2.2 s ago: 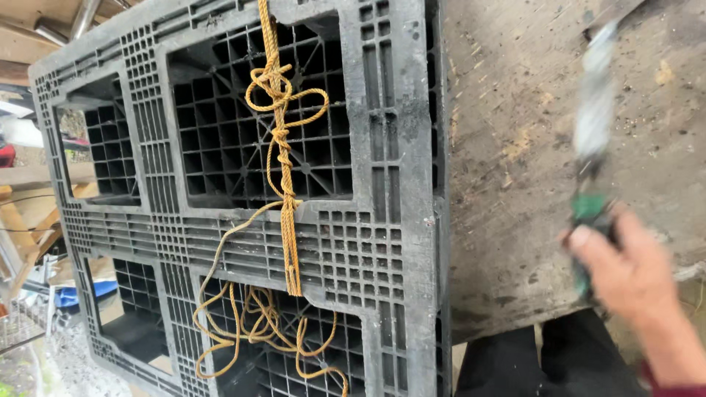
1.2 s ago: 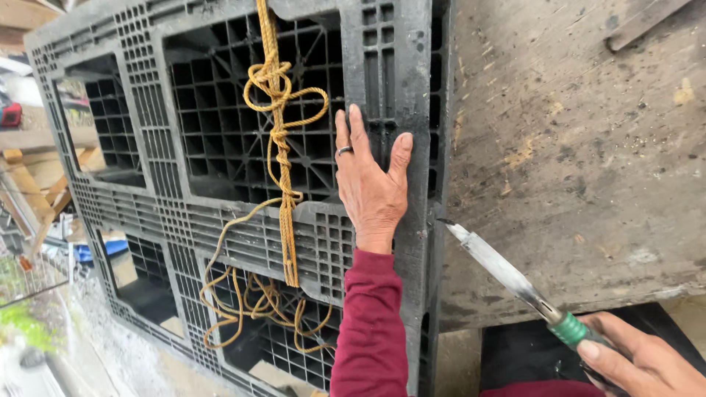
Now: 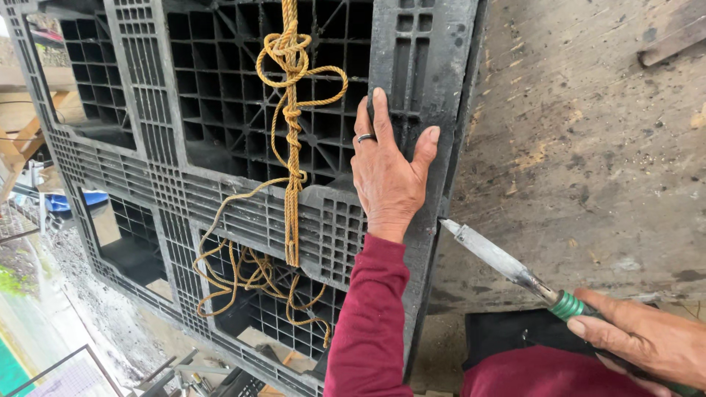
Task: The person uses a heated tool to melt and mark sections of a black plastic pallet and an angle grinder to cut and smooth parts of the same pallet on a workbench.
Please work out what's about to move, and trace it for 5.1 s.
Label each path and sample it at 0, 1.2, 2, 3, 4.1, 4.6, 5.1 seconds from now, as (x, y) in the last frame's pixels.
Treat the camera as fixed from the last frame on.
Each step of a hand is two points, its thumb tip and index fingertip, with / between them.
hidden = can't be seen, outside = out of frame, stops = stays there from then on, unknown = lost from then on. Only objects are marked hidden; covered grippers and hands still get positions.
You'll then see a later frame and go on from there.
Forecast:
green-handled soldering iron: (545, 293) (545, 306) (546, 306) (543, 309) (506, 318) (501, 329) (494, 332)
right hand: (574, 323)/(574, 318) (567, 333)/(560, 328) (566, 331)/(560, 328) (561, 334)/(560, 335) (513, 344)/(513, 347) (509, 353)/(497, 332) (497, 354)/(495, 348)

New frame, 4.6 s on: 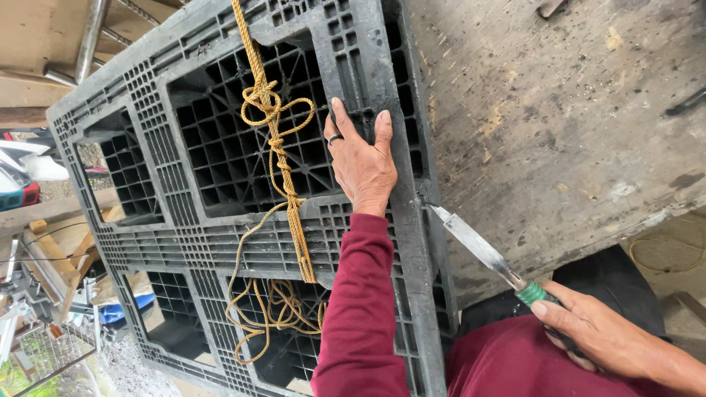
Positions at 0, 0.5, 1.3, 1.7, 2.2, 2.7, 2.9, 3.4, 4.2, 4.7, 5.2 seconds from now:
green-handled soldering iron: (516, 282) (508, 284) (507, 284) (508, 284) (507, 289) (505, 291) (503, 287) (499, 289) (501, 295) (495, 298) (493, 297)
left hand: (386, 114)/(330, 100) (386, 116)/(331, 101) (410, 123)/(351, 95) (419, 137)/(373, 87) (416, 138)/(373, 90) (418, 136)/(372, 97) (419, 159)/(381, 119) stops
right hand: (535, 307)/(522, 295) (521, 309)/(522, 309) (517, 311)/(520, 311) (518, 310)/(524, 316) (521, 317)/(524, 319) (513, 319)/(521, 322) (509, 317)/(512, 316) (502, 315)/(514, 322) (510, 318)/(519, 332) (499, 325)/(511, 333) (495, 324)/(505, 328)

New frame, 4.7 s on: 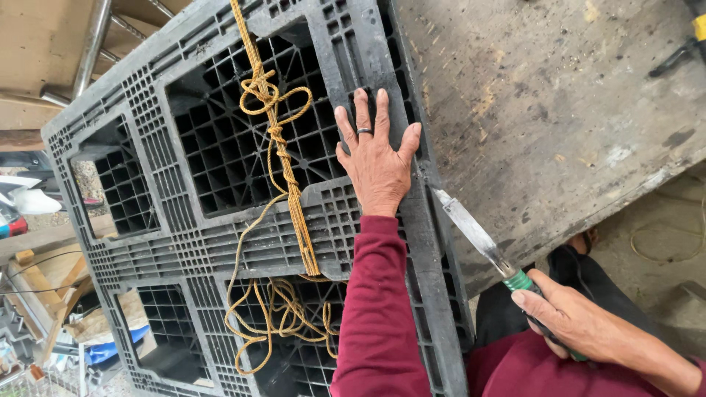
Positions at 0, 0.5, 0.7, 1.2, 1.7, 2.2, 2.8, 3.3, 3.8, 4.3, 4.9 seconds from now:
green-handled soldering iron: (506, 269) (504, 268) (503, 268) (501, 268) (501, 268) (512, 266) (506, 272) (520, 263) (525, 255) (531, 242) (530, 243)
right hand: (513, 295)/(526, 304) (509, 295)/(519, 300) (509, 294)/(517, 299) (507, 294)/(518, 299) (506, 293)/(513, 296) (525, 292)/(529, 300) (516, 300)/(530, 305) (533, 288)/(555, 292) (536, 281)/(559, 284) (547, 263)/(567, 268) (547, 265)/(564, 265)

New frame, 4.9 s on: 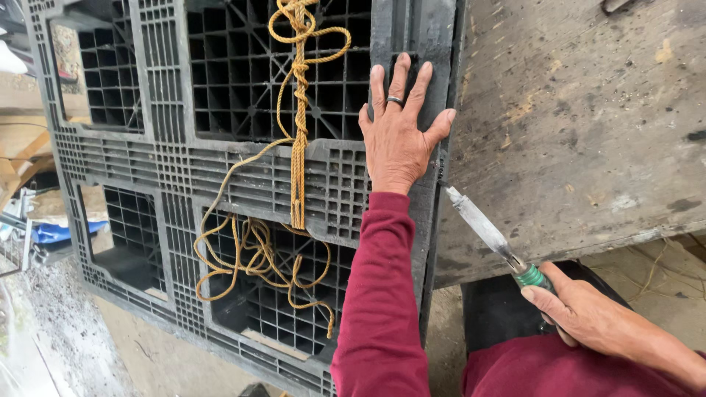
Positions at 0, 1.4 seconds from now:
green-handled soldering iron: (515, 262) (493, 280)
right hand: (524, 288)/(537, 291) (494, 309)/(502, 317)

